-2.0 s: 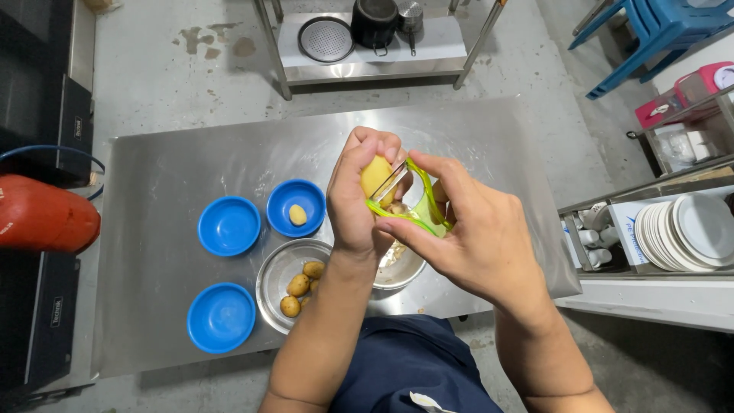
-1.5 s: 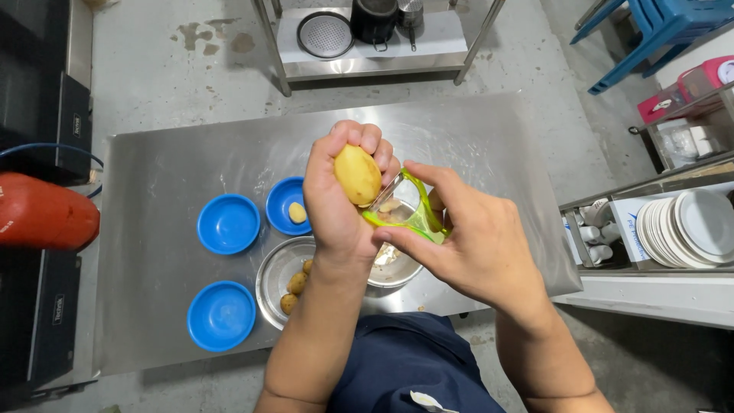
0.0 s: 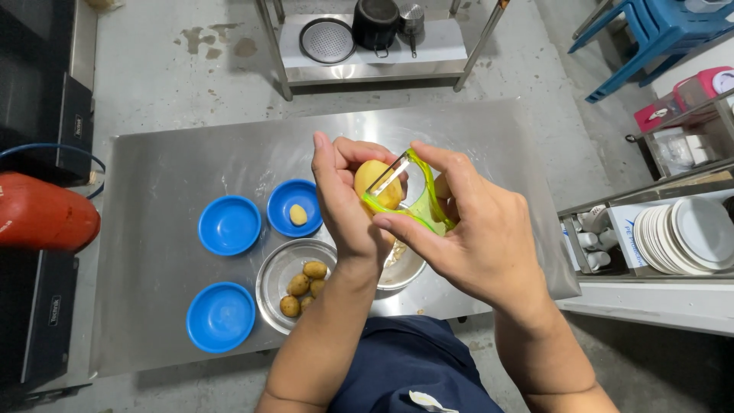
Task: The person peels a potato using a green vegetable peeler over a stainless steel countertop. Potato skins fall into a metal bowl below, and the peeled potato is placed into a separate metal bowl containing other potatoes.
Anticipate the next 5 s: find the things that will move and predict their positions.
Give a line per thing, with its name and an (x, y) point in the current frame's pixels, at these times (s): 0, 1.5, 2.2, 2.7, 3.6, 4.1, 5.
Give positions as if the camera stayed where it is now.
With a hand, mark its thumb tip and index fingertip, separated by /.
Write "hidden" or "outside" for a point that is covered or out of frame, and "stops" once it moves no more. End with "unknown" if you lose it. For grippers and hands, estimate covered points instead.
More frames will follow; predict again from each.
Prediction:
yellow peeled potato: (377, 185) (366, 188) (361, 175) (344, 162) (358, 178) (333, 146) (380, 174)
green vegetable peeler: (414, 201) (410, 209) (406, 204) (405, 211) (404, 202) (404, 214) (416, 196)
left hand: (313, 142)/(370, 158) (347, 141)/(351, 158) (350, 133)/(345, 152) (316, 111)/(332, 139) (313, 124)/(351, 156) (281, 106)/(316, 124) (354, 149)/(376, 148)
right hand: (378, 224)/(418, 145) (374, 233)/(412, 152) (371, 227)/(403, 153) (377, 232)/(407, 165) (369, 226)/(406, 151) (373, 233)/(401, 169) (384, 214)/(422, 147)

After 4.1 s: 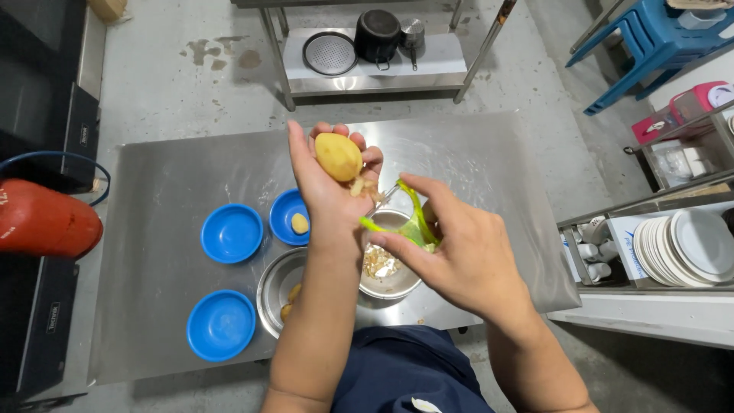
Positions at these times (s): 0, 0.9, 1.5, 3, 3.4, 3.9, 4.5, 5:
yellow peeled potato: (338, 156) (384, 184) (363, 195) (355, 192) (350, 180) (377, 194) (361, 192) (363, 168)
green vegetable peeler: (406, 223) (418, 206) (407, 228) (410, 225) (415, 221) (421, 217) (415, 229) (425, 208)
left hand: (289, 117)/(322, 135) (359, 160)/(380, 158) (342, 182)/(355, 173) (330, 163)/(343, 166) (321, 150)/(335, 156) (326, 158)/(369, 171) (304, 157)/(344, 167) (331, 136)/(350, 148)
right hand: (376, 241)/(404, 179) (386, 222)/(424, 159) (376, 249)/(410, 180) (378, 247)/(412, 173) (386, 242)/(415, 179) (388, 239)/(426, 166) (385, 250)/(415, 182) (396, 225)/(428, 168)

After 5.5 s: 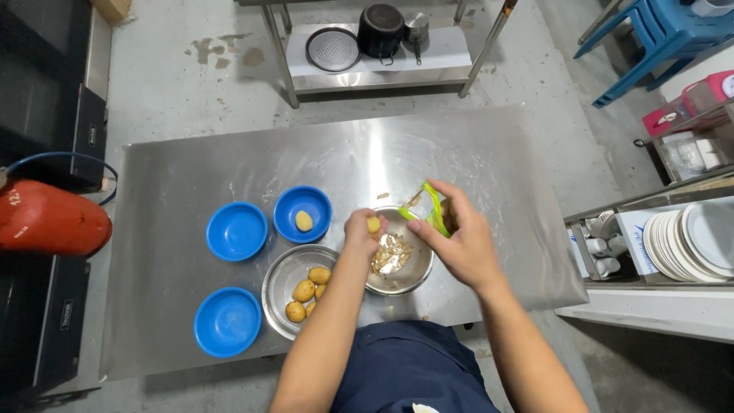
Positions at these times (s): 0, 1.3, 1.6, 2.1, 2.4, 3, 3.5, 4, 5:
yellow peeled potato: (373, 224) (375, 188) (377, 188) (388, 185) (378, 175) (374, 181) (367, 190) (383, 183) (357, 191)
green vegetable peeler: (428, 211) (397, 241) (403, 234) (406, 232) (413, 245) (416, 247) (415, 239) (425, 211) (401, 217)
left hand: (368, 210)/(370, 210) (371, 187)/(374, 181) (369, 187)/(375, 179) (378, 183)/(386, 177) (366, 170)/(377, 157) (366, 182)/(371, 164) (353, 168)/(367, 176) (365, 179)/(391, 164) (339, 169)/(360, 167)
right hand: (408, 228)/(428, 185) (390, 245)/(401, 237) (400, 236)/(412, 227) (399, 230)/(409, 226) (408, 239)/(409, 233) (405, 240)/(408, 225) (399, 245)/(411, 213) (404, 231)/(441, 156) (381, 242)/(408, 163)

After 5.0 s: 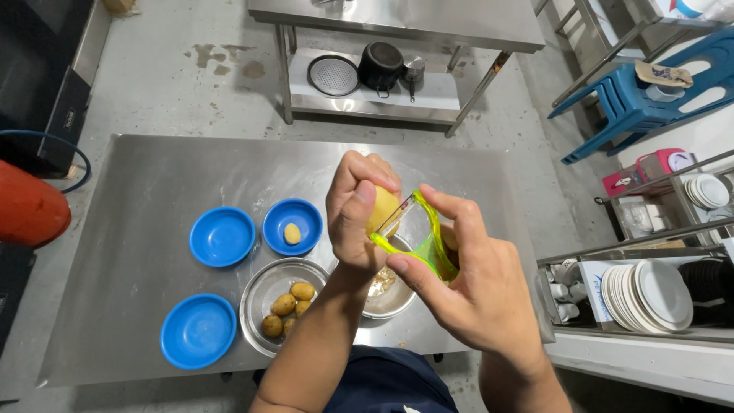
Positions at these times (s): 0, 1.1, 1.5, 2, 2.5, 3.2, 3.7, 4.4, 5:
yellow peeled potato: (382, 210) (381, 204) (383, 201) (393, 207) (366, 213) (380, 194) (408, 213) (387, 192) (404, 202)
green vegetable peeler: (419, 239) (423, 247) (424, 245) (439, 242) (405, 261) (483, 226) (480, 231) (408, 259) (488, 239)
left hand: (371, 187)/(386, 188) (347, 176)/(377, 177) (341, 174)/(371, 171) (358, 185)/(399, 181) (321, 194)/(360, 188) (331, 176)/(376, 168) (378, 226)/(391, 190) (352, 159)/(394, 170) (386, 176)/(415, 183)
right hand: (397, 260)/(430, 191) (397, 269)/(440, 198) (398, 267)/(442, 197) (416, 262)/(452, 198) (387, 287)/(418, 213) (466, 261)/(510, 187) (427, 239)/(485, 189) (402, 270)/(406, 238) (444, 246)/(495, 205)

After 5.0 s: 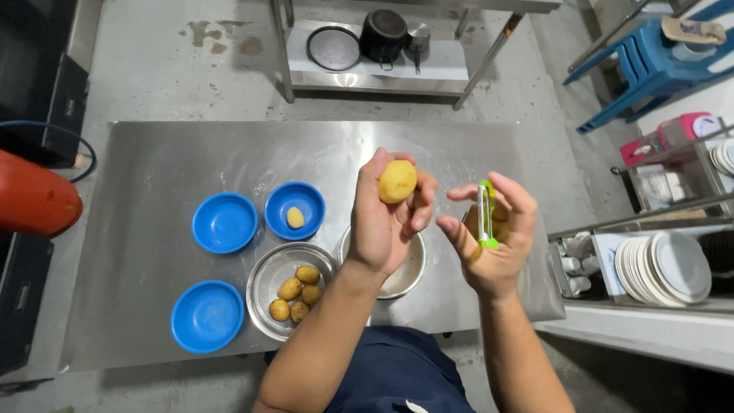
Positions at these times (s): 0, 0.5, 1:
yellow peeled potato: (397, 181) (420, 209) (390, 171)
green vegetable peeler: (486, 216) (493, 171) hidden
left hand: (376, 154)/(408, 160) (408, 178)/(433, 203) (355, 155)/(404, 161)
right hand: (441, 225)/(494, 180) (461, 167)/(507, 136) (395, 231)/(396, 206)

